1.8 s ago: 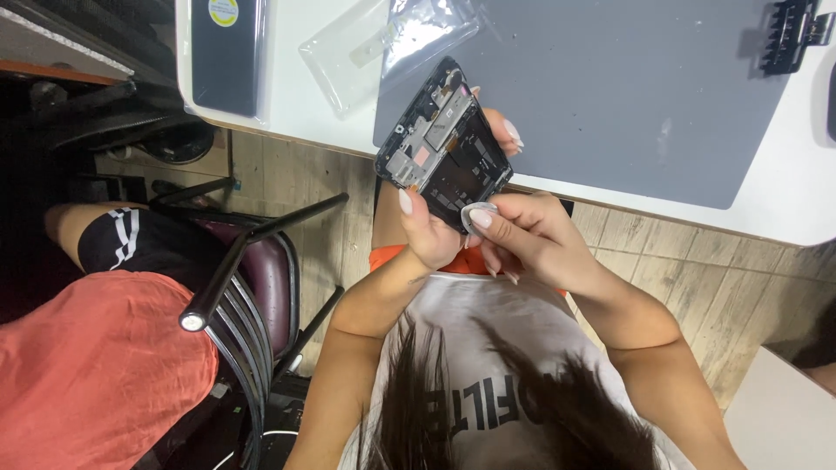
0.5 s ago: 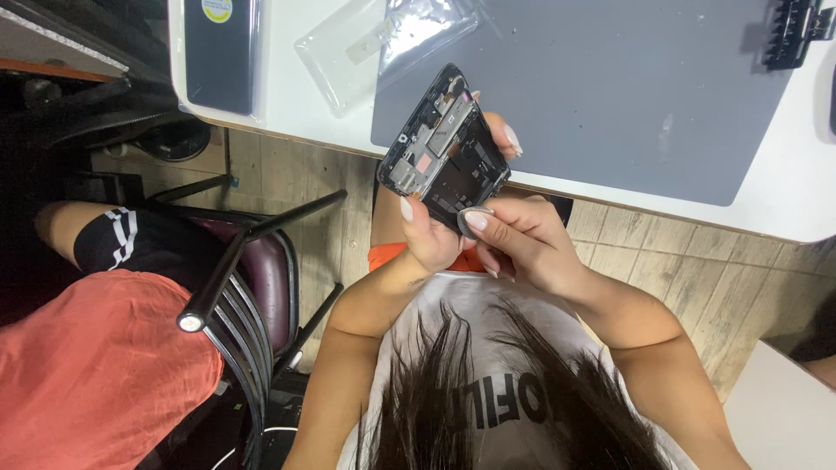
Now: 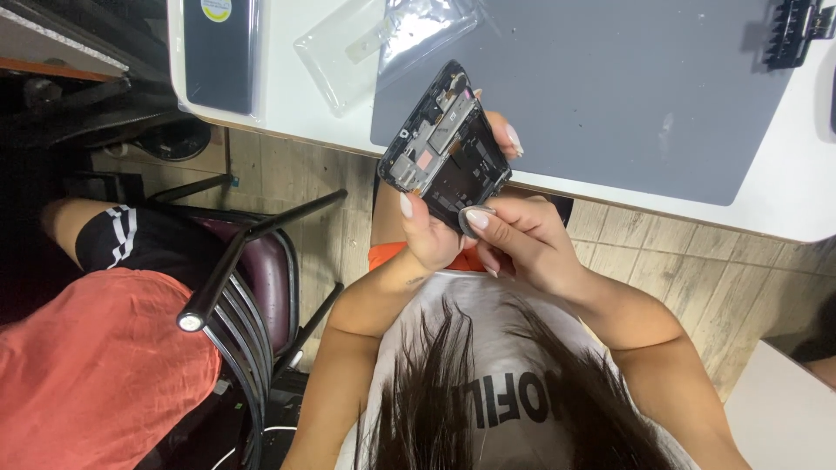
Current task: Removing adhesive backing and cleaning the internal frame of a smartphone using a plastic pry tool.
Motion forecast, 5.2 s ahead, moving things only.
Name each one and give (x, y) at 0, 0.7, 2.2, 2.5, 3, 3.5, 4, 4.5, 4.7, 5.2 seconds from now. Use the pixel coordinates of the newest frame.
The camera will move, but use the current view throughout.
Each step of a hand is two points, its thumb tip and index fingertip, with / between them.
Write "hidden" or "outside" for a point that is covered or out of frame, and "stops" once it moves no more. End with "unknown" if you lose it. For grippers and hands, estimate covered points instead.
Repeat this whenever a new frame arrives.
left hand: (393, 194)/(488, 120) (387, 189)/(489, 122) (392, 187)/(497, 118) (396, 188)/(505, 128) (395, 178)/(510, 135) (396, 174)/(518, 139) (401, 179)/(512, 139) (401, 184)/(514, 137) (400, 179)/(509, 138) (402, 177)/(508, 133)

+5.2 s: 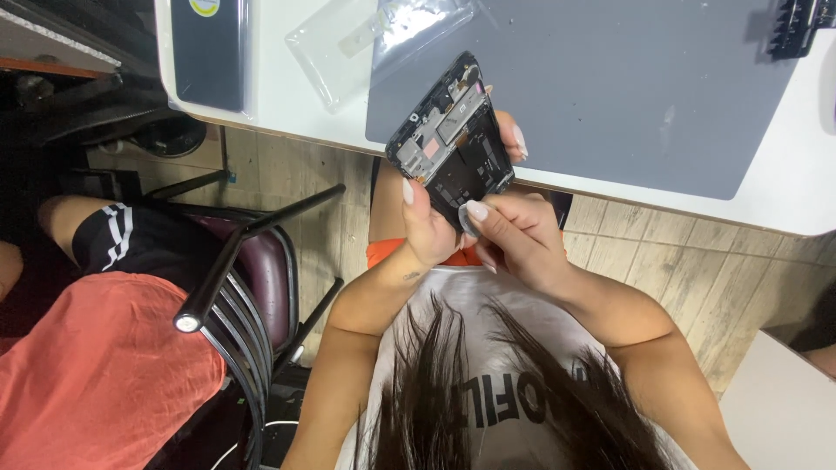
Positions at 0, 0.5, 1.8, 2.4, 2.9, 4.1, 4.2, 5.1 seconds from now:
black smartphone screen frame: (451, 141) (448, 138) (461, 130) (462, 134) (460, 133) (467, 138) (469, 138) (464, 133)
left hand: (396, 178)/(505, 131) (390, 174)/(501, 133) (400, 147)/(523, 124) (398, 161)/(524, 133) (400, 160)/(521, 133) (411, 169)/(529, 138) (413, 171)/(527, 136) (405, 160)/(521, 133)

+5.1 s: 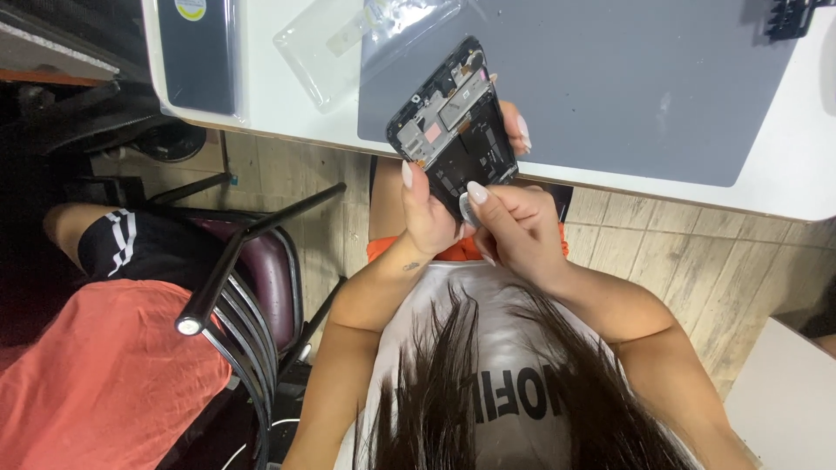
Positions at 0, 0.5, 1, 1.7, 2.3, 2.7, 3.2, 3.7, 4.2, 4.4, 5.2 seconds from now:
left hand: (393, 158)/(510, 127) (397, 160)/(519, 128) (388, 143)/(517, 134) (392, 163)/(518, 127) (394, 169)/(513, 124) (381, 164)/(517, 127) (385, 162)/(520, 129) (389, 161)/(526, 135) (389, 162)/(527, 137) stops
right hand: (470, 188)/(477, 248) (470, 191)/(463, 240) (491, 186)/(472, 242) (480, 207)/(478, 211) (477, 204)/(475, 251) (476, 206)/(471, 249) (472, 203)/(462, 246) (475, 203)/(466, 249) (476, 204)/(469, 252) (475, 204)/(471, 254) (477, 202)/(480, 258)

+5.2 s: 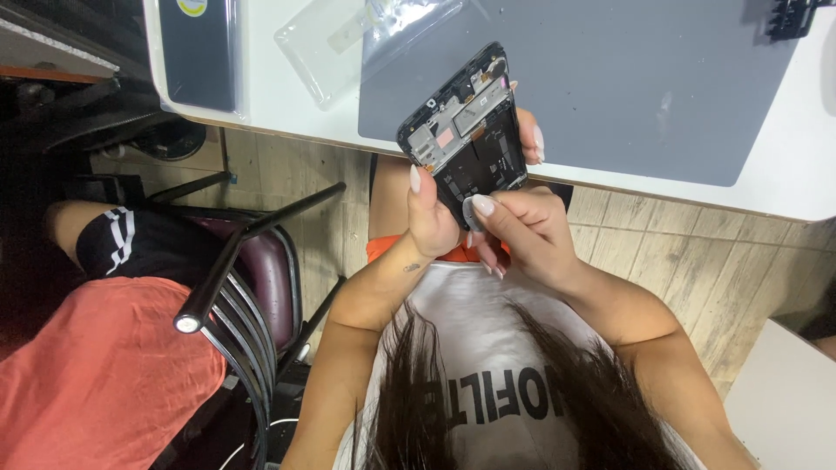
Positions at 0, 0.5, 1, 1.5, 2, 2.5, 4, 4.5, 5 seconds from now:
left hand: (396, 165)/(534, 137) (413, 160)/(536, 130) (408, 158)/(534, 130) (392, 165)/(526, 135) (395, 159)/(528, 134) (410, 160)/(537, 133) (414, 161)/(536, 132) (420, 164)/(535, 136) (425, 172)/(537, 136)

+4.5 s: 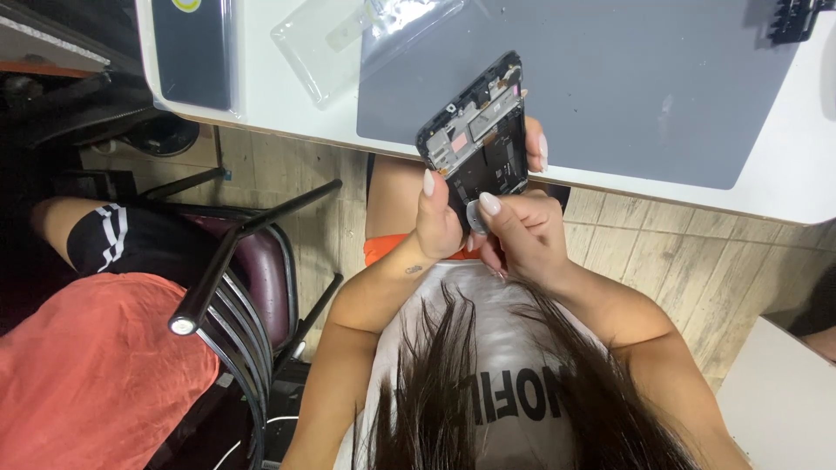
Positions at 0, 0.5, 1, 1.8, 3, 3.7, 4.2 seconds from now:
small rounded pry pick: (477, 217) (473, 216) (475, 216) (472, 213) (537, 210) (480, 202) (478, 202)
left hand: (423, 166)/(538, 138) (427, 175)/(541, 139) (417, 170)/(541, 139) (410, 154)/(534, 137) (407, 101)/(525, 123) (427, 145)/(545, 136) (434, 143)/(542, 133)
right hand: (481, 195)/(475, 256) (478, 198)/(475, 256) (482, 195)/(472, 255) (476, 193)/(465, 247) (544, 201)/(540, 228) (492, 191)/(492, 227) (490, 190)/(495, 224)

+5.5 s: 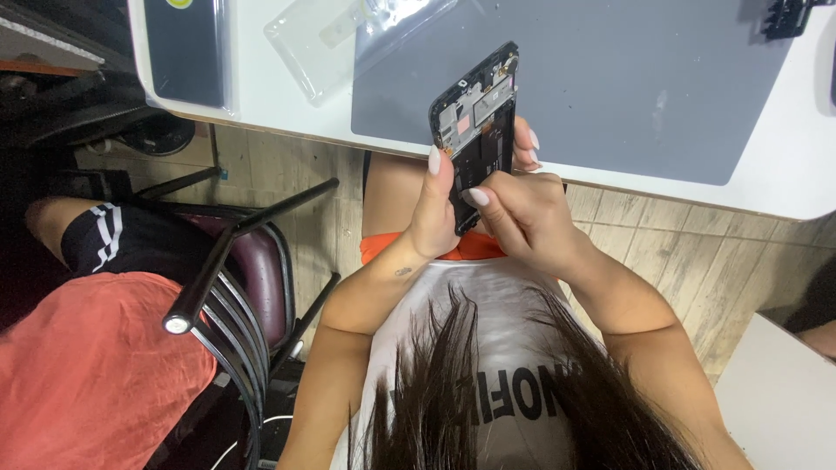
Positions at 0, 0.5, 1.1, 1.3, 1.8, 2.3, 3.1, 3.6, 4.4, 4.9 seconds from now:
black smartphone screen frame: (475, 134) (479, 135) (477, 130) (479, 129) (478, 126) (472, 106) (500, 62) (500, 52) (520, 69) (473, 67)
small rounded pry pick: (469, 198) (469, 198) hidden hidden hidden hidden hidden (588, 92) (577, 82) (576, 87)
left hand: (429, 145)/(529, 132) (437, 146)/(530, 134) (430, 134)/(530, 132) (434, 131)/(530, 132) (430, 124)/(526, 130) (422, 89)/(521, 105) (495, 62)/(494, 15) (478, 54)/(473, 2) (483, 79)/(473, 24) (478, 90)/(505, 115)
right hand: (481, 184)/(487, 223) (480, 187)/(484, 221) (476, 187)/(480, 216) (472, 188)/(479, 217) (474, 180)/(477, 209) (470, 149)/(479, 178) (602, 89)/(567, 131) (602, 74)/(592, 103) (578, 75)/(601, 72) (594, 74)/(605, 71)

